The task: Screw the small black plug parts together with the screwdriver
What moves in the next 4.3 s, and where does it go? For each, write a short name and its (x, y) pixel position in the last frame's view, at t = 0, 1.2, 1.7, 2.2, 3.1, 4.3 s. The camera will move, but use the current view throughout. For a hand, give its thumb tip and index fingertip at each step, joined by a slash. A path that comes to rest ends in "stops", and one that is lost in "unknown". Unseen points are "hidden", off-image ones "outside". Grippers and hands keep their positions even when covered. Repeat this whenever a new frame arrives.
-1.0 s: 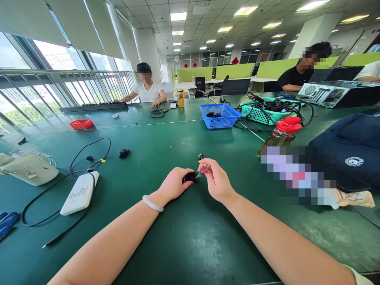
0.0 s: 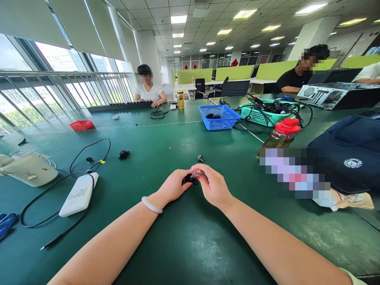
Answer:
small screwdriver with clear handle: (197, 174) (211, 158) (214, 159) (209, 165) (208, 169) (208, 171)
black plug housing: (191, 179) (119, 170) stops
small black plug insert with metal contacts: (201, 158) (201, 158) (202, 162) (193, 170) hidden hidden
left hand: (191, 183)/(195, 176) (176, 172)/(183, 166) (180, 176)/(183, 170) (184, 175)/(184, 164) (191, 181)/(196, 170) (126, 172)/(133, 163)
right hand: (199, 174)/(190, 169) (214, 159)/(211, 158) (220, 158)/(216, 157) (216, 158)/(214, 159) stops

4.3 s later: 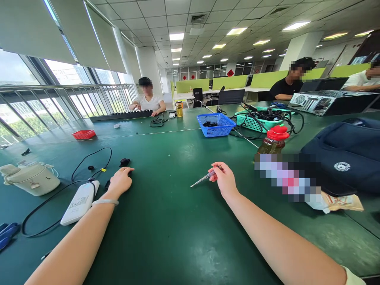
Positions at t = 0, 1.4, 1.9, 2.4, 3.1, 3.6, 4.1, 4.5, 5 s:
small screwdriver with clear handle: (205, 177) (214, 172) stops
small black plug insert with metal contacts: hidden (109, 172) (109, 169) (109, 172) (114, 173) (116, 174) (116, 173) (117, 173) (114, 170)
left hand: (127, 179)/(134, 170) (109, 170)/(114, 168) (116, 167)/(115, 163) (113, 170)/(113, 168) (121, 172)/(119, 172) (122, 174)/(121, 171) (119, 172)/(121, 170) (117, 172)/(121, 170) (116, 176)/(125, 172)

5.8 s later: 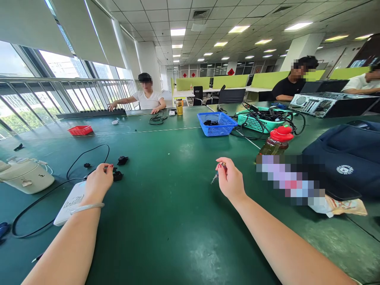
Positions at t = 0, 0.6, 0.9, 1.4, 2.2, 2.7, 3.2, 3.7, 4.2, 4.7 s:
left hand: (111, 166)/(110, 168) (119, 169)/(114, 172) (121, 170)/(114, 174) (113, 167)/(113, 163) (116, 173)/(118, 167) (115, 173)/(118, 169) unknown

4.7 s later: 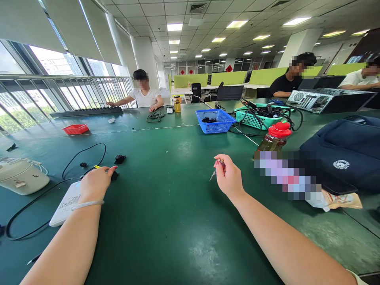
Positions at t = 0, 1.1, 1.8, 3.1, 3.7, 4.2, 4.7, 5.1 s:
small screwdriver with clear handle: (215, 170) (215, 171) (215, 171) (215, 171) (215, 172) (198, 189) (194, 189) (198, 182)
black plug housing: (115, 176) (115, 176) (115, 176) (113, 174) (191, 188) (188, 189) (184, 187) (185, 184)
small black plug insert with metal contacts: hidden hidden (102, 166) (110, 173) hidden hidden hidden hidden
left hand: (115, 166)/(110, 170) (114, 167)/(110, 168) (102, 173)/(99, 172) (117, 173)/(109, 166) (189, 191)/(192, 176) (189, 190)/(191, 185) (190, 188)/(193, 186) (190, 187)/(193, 184)
right hand: (218, 162)/(214, 160) (218, 163)/(214, 160) (218, 163)/(214, 160) (219, 163)/(214, 160) (221, 167)/(218, 162) (198, 189)/(193, 187) (193, 192)/(189, 187) (196, 184)/(193, 178)

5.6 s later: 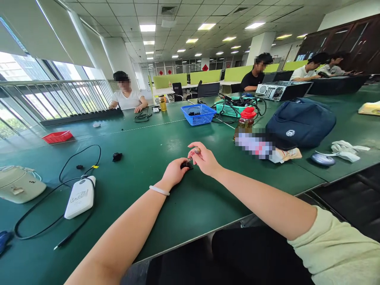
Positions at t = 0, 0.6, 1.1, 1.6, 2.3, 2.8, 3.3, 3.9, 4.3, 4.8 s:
small screwdriver with clear handle: (193, 155) (194, 151) (198, 151) (194, 156) (187, 182) (192, 183) (191, 182) (195, 166) (200, 160) (194, 174)
right hand: (191, 152)/(188, 148) (192, 145)/(192, 143) (198, 144)/(197, 144) (193, 155)/(192, 156) (185, 193)/(187, 190) (184, 204)/(195, 191) (181, 194)/(191, 190) (191, 164)/(194, 172) (201, 151)/(201, 164) (190, 174)/(195, 180)

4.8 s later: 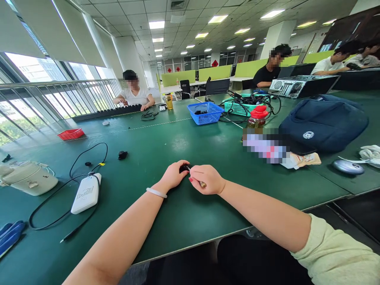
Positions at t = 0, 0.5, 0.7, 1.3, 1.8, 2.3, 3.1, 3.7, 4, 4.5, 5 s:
small screwdriver with clear handle: (195, 177) (193, 179) (193, 179) (200, 162) (199, 167) (196, 174) (201, 165) (197, 171) (198, 170) (197, 175) (193, 176)
left hand: (186, 172)/(190, 165) (185, 172)/(190, 165) (185, 172)/(190, 165) (187, 172)/(189, 162) (187, 172)/(190, 162) (187, 172)/(189, 162) (186, 172)/(188, 159) stops
right hand: (191, 178)/(196, 184) (187, 187)/(194, 188) (187, 186)/(194, 188) (198, 162)/(199, 161) (199, 169)/(199, 169) (196, 175)/(195, 178) (199, 164)/(198, 163) (196, 172)/(193, 175) (196, 170)/(193, 173) (196, 177)/(195, 179) (192, 182)/(190, 185)

